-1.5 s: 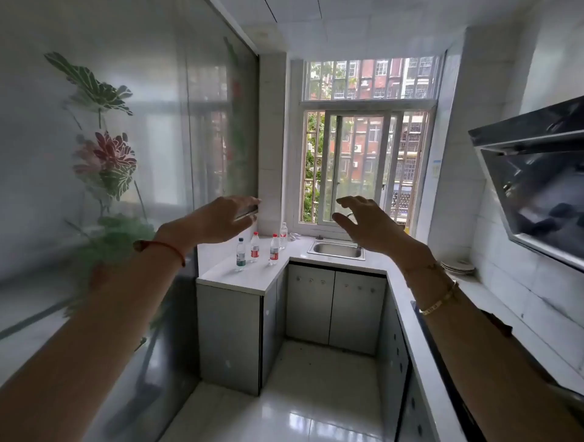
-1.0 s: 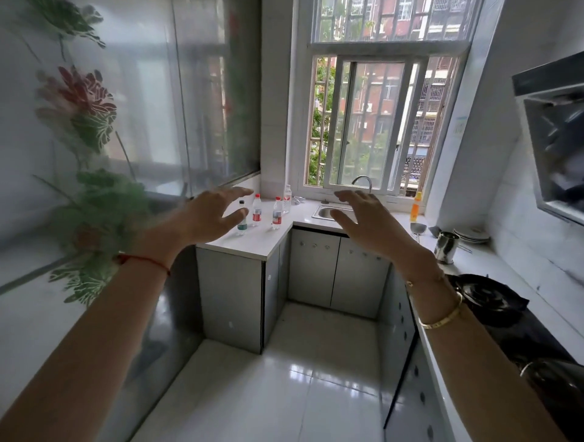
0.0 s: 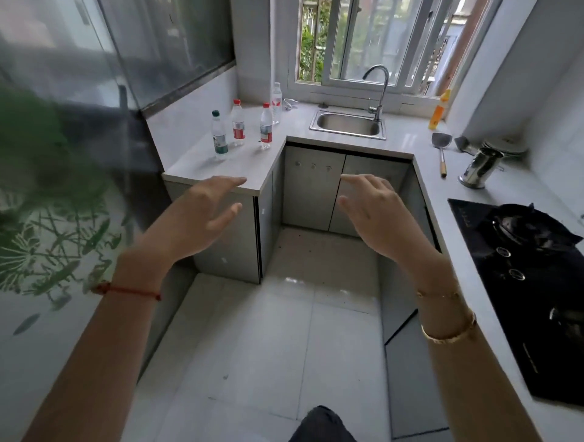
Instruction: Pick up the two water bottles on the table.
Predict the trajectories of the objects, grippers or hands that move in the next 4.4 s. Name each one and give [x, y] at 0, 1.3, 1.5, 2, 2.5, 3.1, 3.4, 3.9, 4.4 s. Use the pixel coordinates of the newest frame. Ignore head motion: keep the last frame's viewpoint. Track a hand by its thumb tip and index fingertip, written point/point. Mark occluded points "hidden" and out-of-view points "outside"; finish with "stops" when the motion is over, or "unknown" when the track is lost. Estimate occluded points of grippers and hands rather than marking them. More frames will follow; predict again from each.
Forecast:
left hand: [239, 205]/[245, 177] [314, 148]/[315, 136] [313, 144]/[313, 133] [306, 114]/[306, 105] [284, 105]/[282, 96] [265, 95]/[260, 88] [261, 94]/[255, 89] [250, 99]/[244, 93] [224, 110]/[217, 105]
right hand: [342, 197]/[344, 177] [360, 145]/[358, 139] [354, 141]/[352, 136] [337, 111]/[335, 109] [312, 102]/[309, 100] [285, 86]/[279, 85] [278, 85]/[272, 85] [267, 94]/[261, 94] [264, 103]/[259, 101]

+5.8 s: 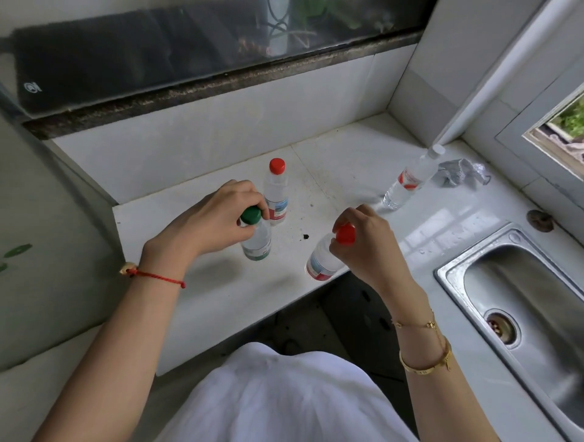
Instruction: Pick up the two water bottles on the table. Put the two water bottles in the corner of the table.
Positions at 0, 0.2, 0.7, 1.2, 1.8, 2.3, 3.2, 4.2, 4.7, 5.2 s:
green-capped water bottle: [255, 237] [284, 244] [351, 276] [353, 341] outside outside outside hidden hidden hidden
red-capped water bottle: [328, 255] [352, 273] [412, 314] [404, 424] outside outside hidden hidden hidden hidden
left hand: [250, 225]/[267, 217] [283, 233]/[303, 228] [365, 269]/[382, 270] [367, 351]/[391, 365] outside outside unknown
right hand: [331, 241]/[333, 227] [365, 258]/[365, 249] [438, 308]/[441, 300] outside/[447, 441] outside unknown

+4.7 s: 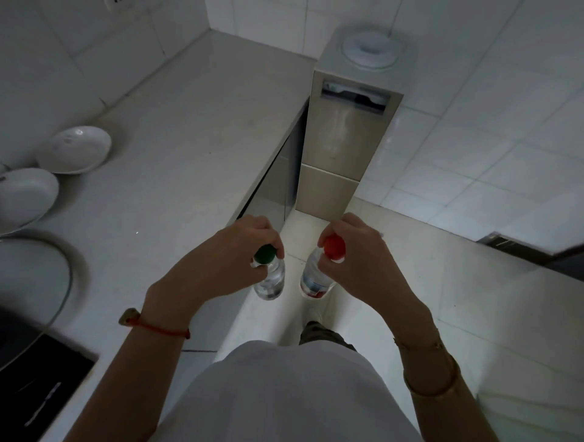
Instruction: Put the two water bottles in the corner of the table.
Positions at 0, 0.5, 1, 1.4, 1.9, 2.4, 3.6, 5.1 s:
green-capped water bottle: [269, 274] [301, 212] [291, 166] [275, 131] [260, 110] [251, 88] [208, 33] [196, 31]
red-capped water bottle: [320, 271] [356, 181] [334, 127] [310, 84] [289, 65] [275, 37] outside outside
left hand: [268, 270]/[279, 254] [317, 176]/[326, 162] [305, 115]/[313, 102] [285, 69]/[291, 60] [267, 43]/[273, 33] [256, 20]/[261, 7] outside outside
right hand: [315, 260]/[321, 241] [354, 165]/[356, 150] [333, 106]/[333, 96] [309, 61]/[309, 52] [287, 41]/[284, 31] [273, 13]/[268, 6] outside outside

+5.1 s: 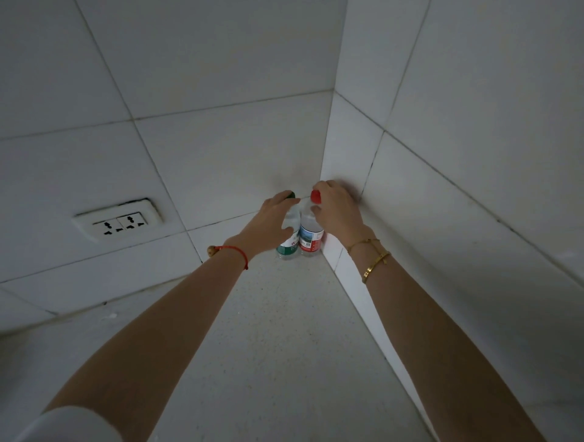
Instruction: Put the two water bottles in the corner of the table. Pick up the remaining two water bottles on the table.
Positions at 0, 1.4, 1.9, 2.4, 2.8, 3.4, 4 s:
red-capped water bottle: [312, 226] [306, 245] [306, 245] hidden hidden hidden hidden
left hand: [290, 230]/[296, 199] outside unknown
right hand: [312, 207]/[315, 190] outside/[154, 432] outside unknown

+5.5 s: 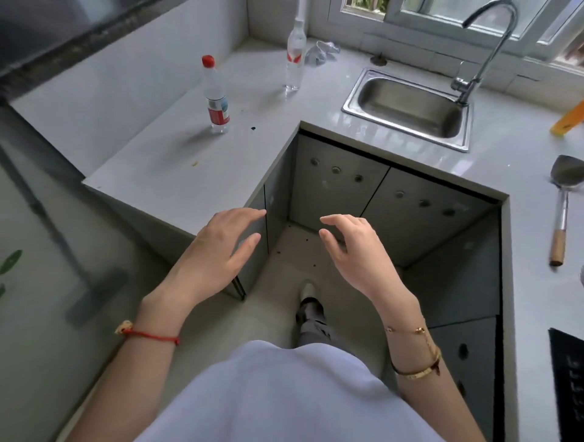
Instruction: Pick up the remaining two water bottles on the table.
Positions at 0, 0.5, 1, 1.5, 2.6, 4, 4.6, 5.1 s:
red-capped water bottle: [215, 97] [215, 97] [215, 97] [215, 97] [218, 100] [288, 77] [331, 87] [372, 123]
white-capped water bottle: [295, 57] [295, 57] [295, 57] [295, 57] [292, 77] [322, 99] [361, 128] [401, 179]
left hand: [257, 235]/[266, 213] [294, 120]/[295, 102] [282, 77]/[280, 62] [239, 39]/[236, 27] [210, 71]/[218, 64] [286, 49]/[300, 41] [337, 59]/[348, 55] [378, 99]/[394, 95]
right hand: [323, 231]/[323, 220] [338, 115]/[334, 111] [320, 71]/[315, 70] [296, 25]/[293, 25] [297, 19]/[294, 15] [337, 38]/[332, 32] [376, 65]/[377, 57] [418, 119]/[424, 112]

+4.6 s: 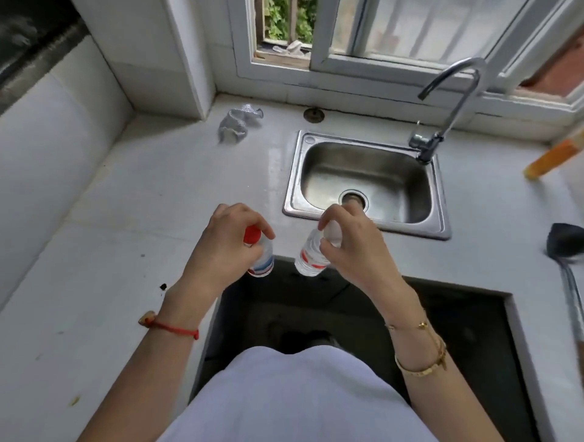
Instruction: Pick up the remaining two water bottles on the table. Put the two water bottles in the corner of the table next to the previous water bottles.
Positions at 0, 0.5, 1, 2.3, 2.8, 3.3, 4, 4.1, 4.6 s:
red-capped water bottle: [259, 254] [345, 336] outside hidden hidden hidden hidden hidden hidden
white-capped water bottle: [316, 252] [399, 360] outside hidden hidden hidden hidden hidden hidden
left hand: [256, 242]/[274, 237] [344, 325]/[371, 331] outside unknown
right hand: [324, 241]/[322, 228] [421, 365]/[428, 353] outside unknown

